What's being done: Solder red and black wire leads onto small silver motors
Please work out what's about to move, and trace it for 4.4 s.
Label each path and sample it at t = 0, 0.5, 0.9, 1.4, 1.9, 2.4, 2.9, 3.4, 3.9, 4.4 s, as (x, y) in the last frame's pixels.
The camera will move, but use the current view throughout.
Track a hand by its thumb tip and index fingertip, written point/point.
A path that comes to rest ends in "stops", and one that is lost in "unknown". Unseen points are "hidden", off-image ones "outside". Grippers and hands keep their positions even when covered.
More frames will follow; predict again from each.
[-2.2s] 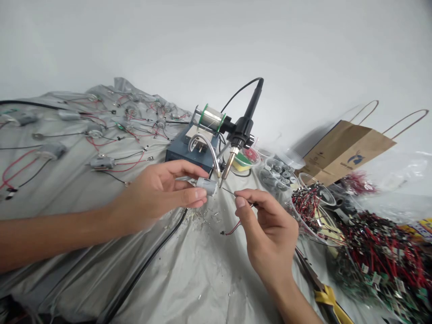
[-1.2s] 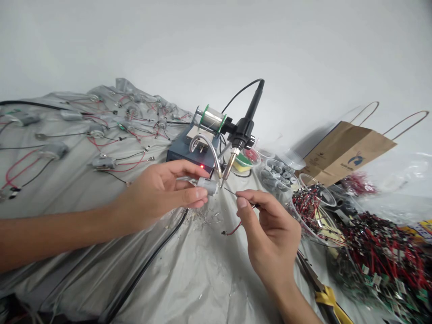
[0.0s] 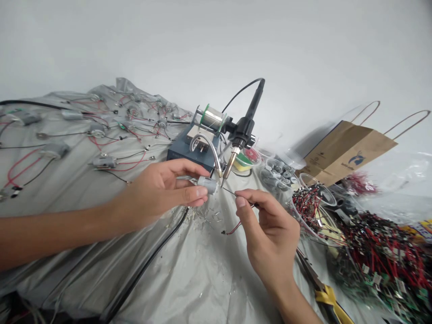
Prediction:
small silver motor: (207, 185) (208, 186) (207, 186) (207, 187) (207, 187) (207, 187) (207, 190) (203, 201) (200, 233) (198, 262)
red and black wire lead with connector: (241, 207) (240, 207) (240, 207) (240, 208) (240, 207) (239, 208) (240, 209) (238, 215) (244, 228) (246, 239)
left hand: (211, 187)/(208, 176) (210, 188)/(208, 177) (210, 189)/(208, 178) (210, 189)/(209, 178) (210, 189)/(208, 178) (210, 189)/(209, 179) (210, 192)/(207, 180) (207, 206)/(205, 192) (198, 250)/(201, 218) (197, 285)/(198, 240)
right hand: (239, 198)/(236, 196) (238, 197)/(236, 196) (238, 198)/(234, 196) (237, 198)/(234, 196) (238, 199)/(235, 196) (238, 200)/(235, 199) (239, 200)/(235, 204) (249, 205)/(244, 190) (226, 250)/(212, 245) (235, 306)/(214, 285)

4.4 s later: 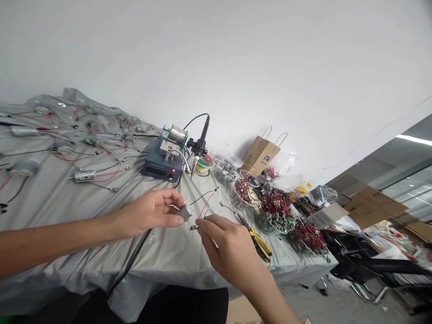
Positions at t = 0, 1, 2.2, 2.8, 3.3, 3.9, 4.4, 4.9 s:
small silver motor: (184, 214) (183, 219) (183, 227) (181, 220) (179, 218) (175, 214) (180, 207) (181, 195)
red and black wire lead with connector: (207, 200) (204, 194) (212, 229) (207, 224) (201, 215) (194, 205) (202, 208) (201, 198)
thin red wire: hidden hidden hidden (218, 175) (208, 173) (200, 175) (194, 181) (198, 179)
left hand: (186, 220)/(182, 207) (184, 220)/(183, 206) (175, 235)/(185, 224) (177, 227)/(184, 217) unknown
right hand: (204, 230)/(193, 228) (190, 236)/(186, 234) (213, 149)/(216, 148) (225, 163)/(224, 166) (213, 173)/(214, 178) (203, 178)/(204, 183) (197, 181)/(195, 184) (202, 179)/(201, 182)

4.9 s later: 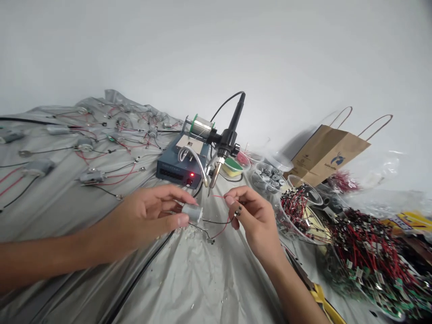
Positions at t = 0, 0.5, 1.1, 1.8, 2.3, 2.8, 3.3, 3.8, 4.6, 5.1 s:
small silver motor: (192, 220) (196, 203) (195, 198) stops
red and black wire lead with connector: (223, 229) (223, 212) (221, 210) stops
right hand: (226, 196)/(226, 200) (233, 212)/(228, 209) (227, 203)/(224, 207) (225, 203)/(222, 205) (227, 202)/(224, 204) (228, 203)/(224, 205) stops

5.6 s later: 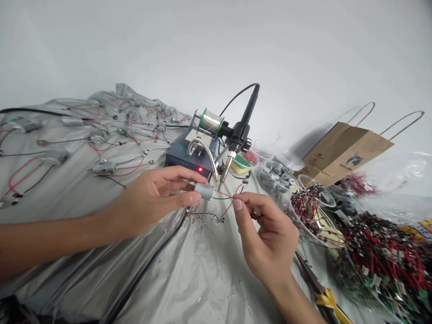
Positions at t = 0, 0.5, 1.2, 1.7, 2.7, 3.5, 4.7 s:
small silver motor: (205, 191) (205, 191) (205, 190) (204, 191) (205, 190) (203, 191) (202, 202)
red and black wire lead with connector: (229, 204) (229, 204) (229, 203) (229, 204) (229, 204) (228, 206) (230, 214)
left hand: (204, 195)/(205, 182) (203, 195)/(203, 183) (204, 193)/(205, 182) (203, 194)/(205, 182) (203, 194)/(205, 182) (202, 195)/(203, 183) (200, 204)/(202, 192)
right hand: (237, 201)/(232, 203) (238, 200)/(235, 203) (237, 200)/(234, 203) (236, 200)/(233, 203) (236, 200)/(233, 203) (235, 201)/(232, 205) (242, 204)/(238, 211)

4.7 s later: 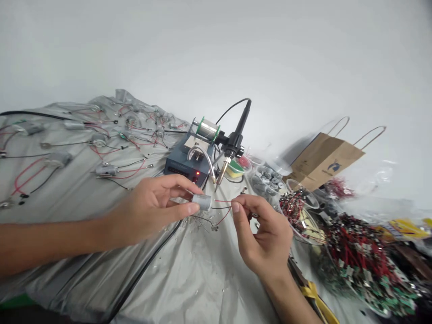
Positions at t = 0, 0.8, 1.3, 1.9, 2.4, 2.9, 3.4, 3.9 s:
small silver motor: (201, 202) (202, 220) (189, 226) (208, 315) (209, 308) (182, 275) (164, 265) (168, 259)
red and black wire lead with connector: (226, 213) (230, 239) (241, 234) (260, 276) (236, 250) (196, 228) (163, 208) (187, 222)
thin red wire: (225, 202) (235, 234) (247, 232) (290, 291) (263, 259) (220, 237) (190, 225) (205, 233)
left hand: (200, 204)/(201, 194) (199, 228)/(205, 210) (175, 227)/(187, 202) outside/(194, 273) (203, 320)/(198, 258) (171, 291)/(177, 245) (159, 273)/(170, 232) (169, 281)/(183, 231)
right hand: (236, 204)/(233, 210) (257, 262)/(251, 252) (197, 252)/(197, 233) unknown

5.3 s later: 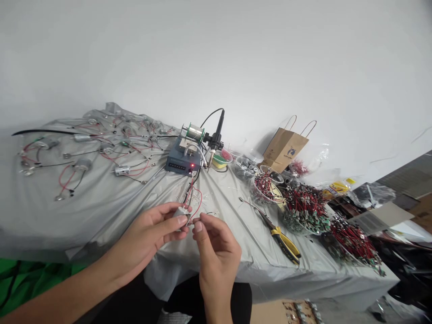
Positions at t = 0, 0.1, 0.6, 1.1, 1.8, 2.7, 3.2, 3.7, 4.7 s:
small silver motor: (182, 215) (182, 217) (185, 220) (181, 213) (189, 213) (191, 223) (191, 223) (192, 222) (183, 225)
red and black wire lead with connector: (191, 191) (191, 192) (192, 196) (197, 193) (205, 198) (212, 203) (210, 205) (211, 203) (199, 207)
thin red wire: (200, 197) (201, 198) (203, 201) (203, 189) (211, 196) (217, 205) (215, 210) (215, 209) (205, 207)
left hand: (189, 215)/(190, 208) (190, 216)/(192, 210) (194, 220)/(194, 215) (189, 217)/(173, 206) (191, 218)/(180, 212) (178, 214)/(181, 224) (182, 216)/(179, 228) (186, 216)/(181, 221) (181, 232)/(174, 225)
right hand: (198, 223)/(198, 216) (198, 222)/(202, 214) (200, 222)/(212, 218) (204, 217)/(208, 215) (205, 216)/(207, 214) (206, 223)/(212, 220) (205, 223)/(211, 221) (204, 221)/(210, 221) (196, 226)/(200, 224)

